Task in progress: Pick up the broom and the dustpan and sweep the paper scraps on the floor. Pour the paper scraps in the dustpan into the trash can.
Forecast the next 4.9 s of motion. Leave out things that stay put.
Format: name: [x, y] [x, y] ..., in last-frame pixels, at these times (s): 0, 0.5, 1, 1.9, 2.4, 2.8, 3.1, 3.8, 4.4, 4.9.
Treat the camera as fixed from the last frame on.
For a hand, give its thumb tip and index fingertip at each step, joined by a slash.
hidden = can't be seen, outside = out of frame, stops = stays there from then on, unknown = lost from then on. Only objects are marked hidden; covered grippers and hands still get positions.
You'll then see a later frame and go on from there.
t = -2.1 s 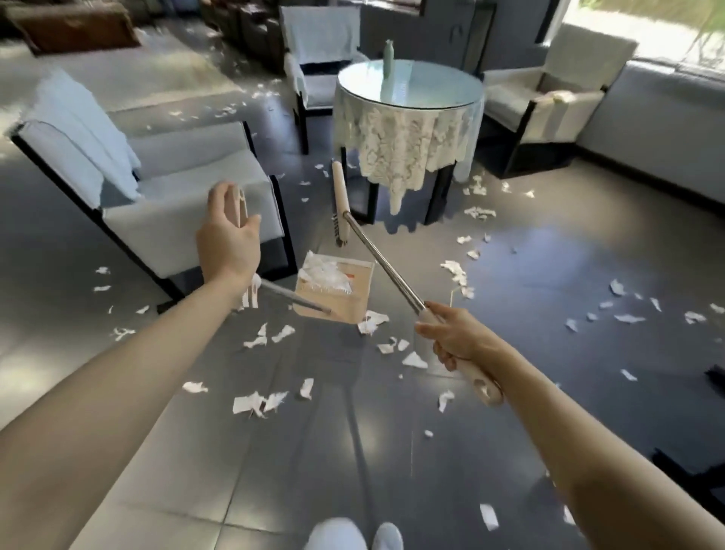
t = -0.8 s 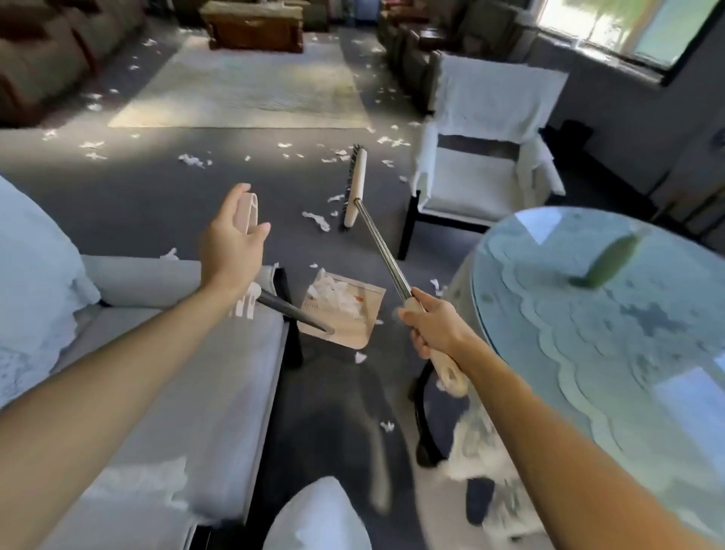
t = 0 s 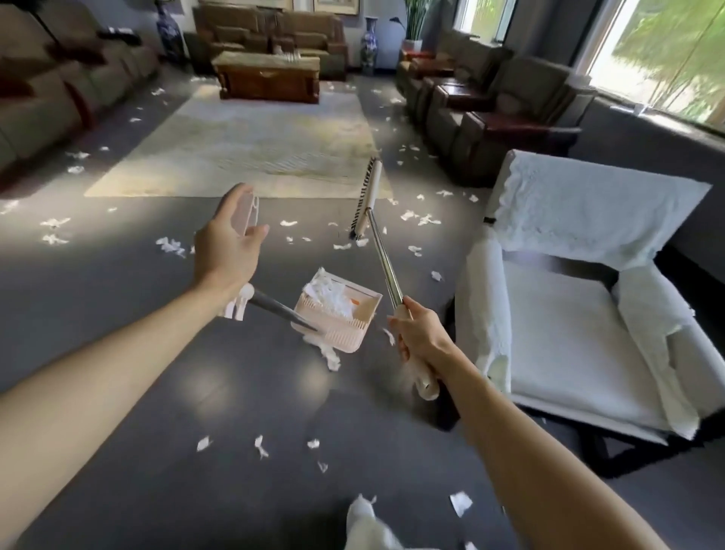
white broom with metal handle: [385, 261] [365, 143] [387, 102] [485, 77] [559, 78] [605, 84] [633, 89] [667, 89] [658, 93] [657, 99]
beige long-handled dustpan: [333, 314] [335, 156] [352, 101] [458, 72] [538, 71] [587, 74] [618, 78] [656, 81] [646, 89] [652, 96]
pile of white paper scraps: [328, 295] [333, 140] [353, 93] [463, 69] [543, 69] [592, 72] [624, 77] [660, 82] [647, 92] [650, 98]
left hand: [267, 225]/[255, 187] [303, 102]/[297, 81] [347, 69]/[349, 57] [463, 48]/[468, 40] [544, 50]/[549, 43] [598, 54]/[605, 47] [631, 61]/[640, 53] [651, 90]/[665, 86] [636, 102]/[650, 102] [624, 110]/[642, 109]
right hand: [390, 315]/[392, 311] [368, 174]/[368, 162] [379, 123]/[379, 122] [471, 89]/[478, 91] [544, 87]/[555, 91] [587, 91]/[599, 95] [613, 95]/[625, 100] [646, 94]/[658, 99] [639, 96]/[650, 102] [638, 101]/[648, 108]

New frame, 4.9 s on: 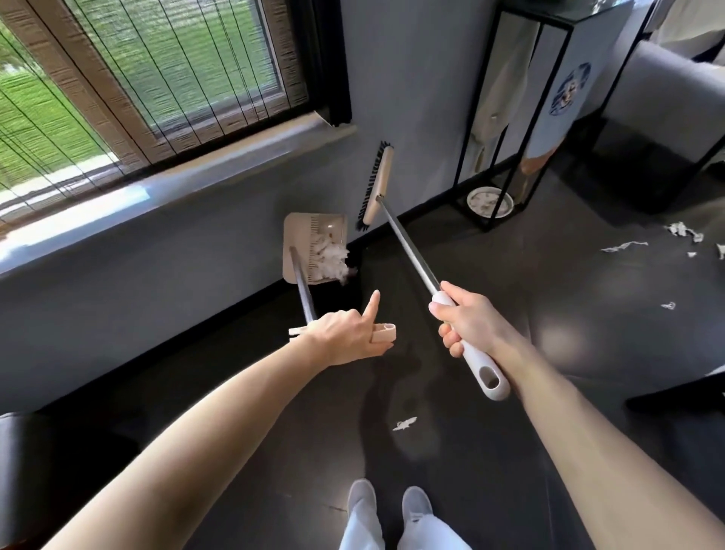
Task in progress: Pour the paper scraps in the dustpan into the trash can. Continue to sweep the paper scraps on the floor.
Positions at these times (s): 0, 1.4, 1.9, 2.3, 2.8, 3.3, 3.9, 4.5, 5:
white broom with metal handle: [411, 248] [449, 271] [450, 283] [466, 361] outside outside hidden hidden hidden
beige long-handled dustpan: [309, 251] [327, 220] [373, 350] [422, 487] outside outside hidden hidden hidden
pile of white paper scraps: [330, 259] [372, 282] hidden hidden hidden hidden hidden hidden hidden
left hand: [389, 339]/[376, 286] [411, 362]/[409, 314] unknown
right hand: [431, 305]/[442, 279] [462, 321]/[466, 300] [467, 341]/[474, 316] [465, 455]/[490, 409] outside unknown

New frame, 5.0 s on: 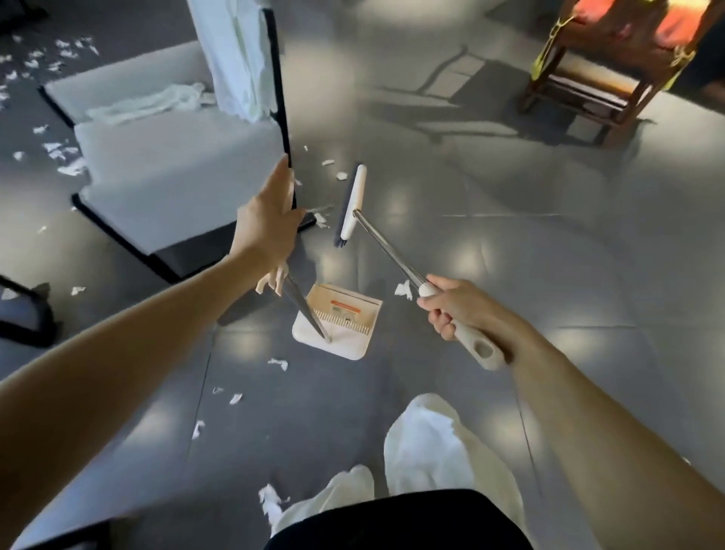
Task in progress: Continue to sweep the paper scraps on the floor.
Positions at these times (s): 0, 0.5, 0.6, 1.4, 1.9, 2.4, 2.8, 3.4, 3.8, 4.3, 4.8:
white broom with metal handle: [392, 251] [411, 44] [405, 20] outside outside outside outside outside outside outside outside
beige long-handled dustpan: [336, 322] [384, 90] [383, 63] outside outside outside outside outside outside outside outside
left hand: [296, 204]/[286, 146] [350, 9]/outside outside outside outside outside outside outside outside stops
right hand: [418, 300]/[423, 273] [428, 64]/[432, 62] [421, 42]/[422, 39] outside outside outside outside outside outside outside outside

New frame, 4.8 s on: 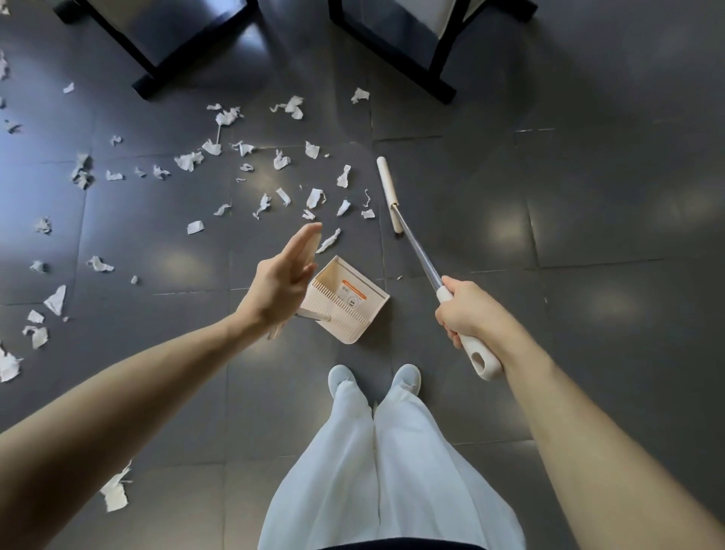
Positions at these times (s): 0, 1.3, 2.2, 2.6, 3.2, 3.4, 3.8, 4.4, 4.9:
white broom with metal handle: [419, 249] [436, 366] [394, 194] [347, 229] [345, 128] [348, 122] [305, 164] [225, 139] [210, 188]
beige long-handled dustpan: [342, 302] [397, 363] [306, 254] [301, 231] [272, 194] [272, 174] [266, 166] [178, 207] [155, 217]
scattered white paper scraps: [313, 195] [313, 195] [313, 195] [302, 175] [273, 160] [273, 160] [265, 176] [190, 223] [154, 213]
left hand: [309, 265]/[313, 221] [348, 297]/[355, 255] [229, 204]/[218, 165] [225, 177]/[211, 139] [202, 150]/[181, 118] [196, 142]/[174, 109] [186, 129]/[162, 98] [88, 174]/[60, 140] [61, 179]/[36, 147]
right hand: [448, 314]/[438, 282] [510, 454]/[477, 390] [438, 243]/[424, 233] [416, 256]/[385, 238] [397, 167]/[381, 160] [395, 156]/[380, 147] [364, 178]/[341, 174] [282, 160]/[270, 158] [276, 199]/[254, 188]

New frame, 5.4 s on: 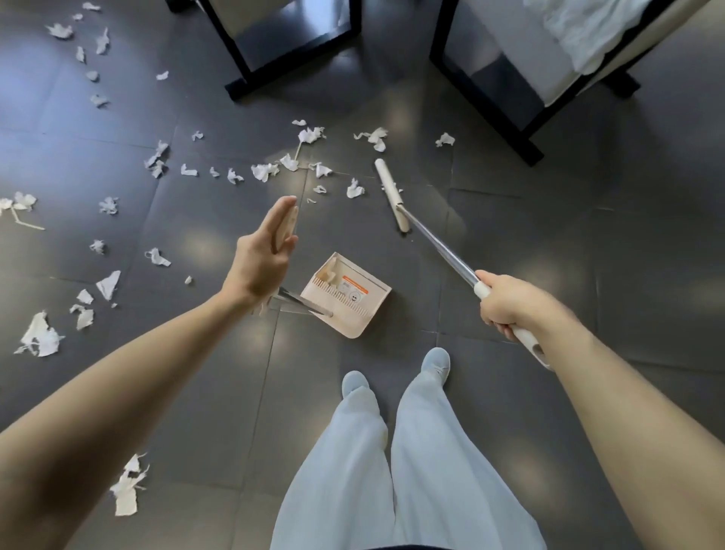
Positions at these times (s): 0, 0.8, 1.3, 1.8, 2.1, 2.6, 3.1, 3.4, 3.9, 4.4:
white broom with metal handle: [441, 247] [444, 258] [528, 109] [507, 69] [488, 82] [463, 44] [438, 94] [466, 94] [446, 37] [398, 7]
beige long-handled dustpan: [344, 297] [401, 261] [458, 149] [468, 96] [464, 101] [433, 117] [420, 110] [424, 110] [411, 98] [396, 56]
scattered white paper scraps: [330, 278] [389, 240] [431, 142] [434, 102] [450, 66] [421, 80] [417, 69] [438, 53] [399, 81] [377, 61]
left hand: [292, 238]/[292, 198] [367, 192]/[368, 149] [417, 105]/[410, 67] [410, 66]/[398, 31] [413, 72]/[402, 37] [380, 96]/[367, 61] [369, 72]/[354, 37] [374, 61]/[360, 28] [359, 69]/[343, 31] [330, 58]/[307, 32]
right hand: [501, 317]/[476, 282] [508, 318]/[477, 277] [572, 163]/[553, 142] [557, 105]/[533, 101] [546, 106]/[514, 97] [516, 73]/[489, 67] [507, 99]/[462, 98] [552, 93]/[502, 94] [509, 59]/[476, 52] [446, 16]/[424, 28]

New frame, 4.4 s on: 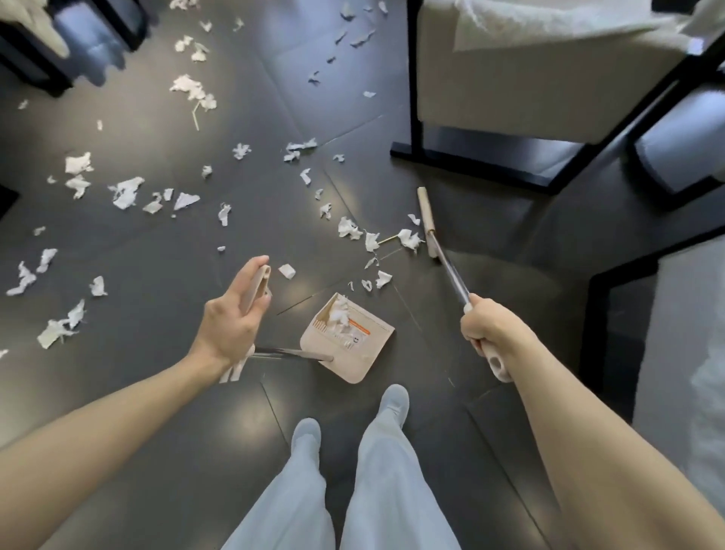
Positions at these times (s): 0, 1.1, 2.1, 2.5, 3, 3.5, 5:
white broom with metal handle: [450, 270] [411, 236] [348, 205] [306, 250] [345, 246] [356, 271] [190, 331]
beige long-handled dustpan: [346, 339] [332, 276] [274, 280] [245, 259] [259, 281] [268, 333] [128, 351]
scattered white paper scraps: [340, 318] [329, 262] [267, 263] [235, 234] [254, 261] [262, 315] [96, 333]
left hand: [266, 293]/[268, 254] [278, 231]/[275, 196] [208, 241]/[195, 208] [194, 206]/[181, 172] [197, 236]/[187, 199] [190, 283]/[177, 248] [50, 313]/[35, 278]
right hand: [477, 330]/[465, 307] [460, 274]/[440, 244] [397, 252]/[380, 227] [367, 277]/[343, 256] [420, 302]/[390, 264] [403, 325]/[387, 302] [243, 364]/[232, 336]

